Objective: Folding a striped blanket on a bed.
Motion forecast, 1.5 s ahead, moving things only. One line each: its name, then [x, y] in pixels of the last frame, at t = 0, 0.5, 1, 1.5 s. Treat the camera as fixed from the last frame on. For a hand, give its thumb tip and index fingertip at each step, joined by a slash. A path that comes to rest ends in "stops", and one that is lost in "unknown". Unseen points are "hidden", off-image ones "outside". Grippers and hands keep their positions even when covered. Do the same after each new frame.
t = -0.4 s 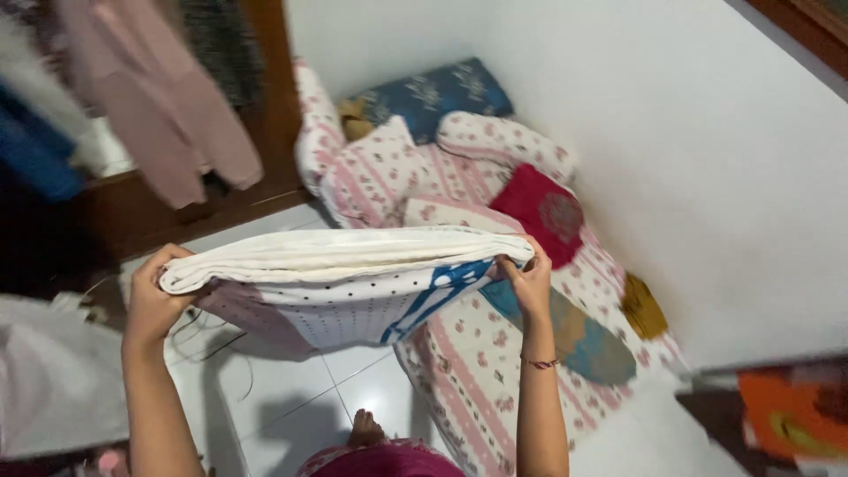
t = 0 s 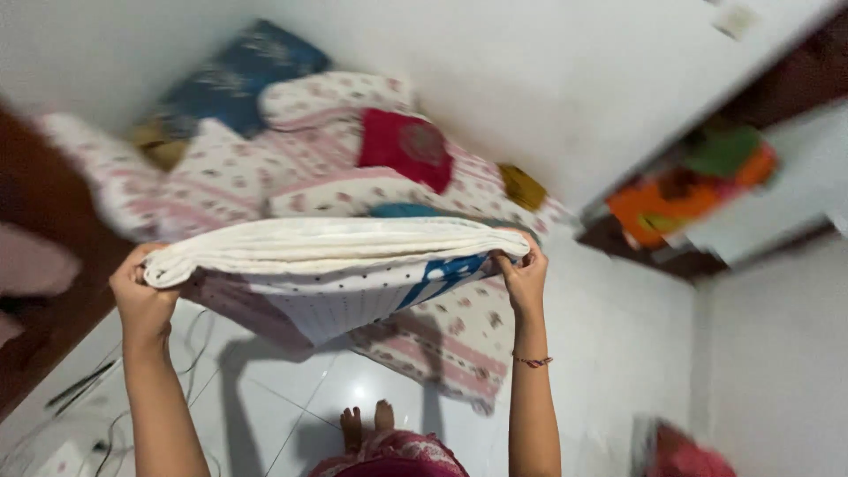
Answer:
white blanket with dots and blue stripes: [334, 272] [483, 271] [515, 246] [530, 231]
left hand: [179, 271]/[174, 254] [372, 208]/[374, 187] [448, 169]/[447, 155] [411, 198]/[412, 184]
right hand: [493, 246]/[499, 232] [635, 296]/[647, 284] [656, 252]/[678, 252] [655, 307]/[679, 295]

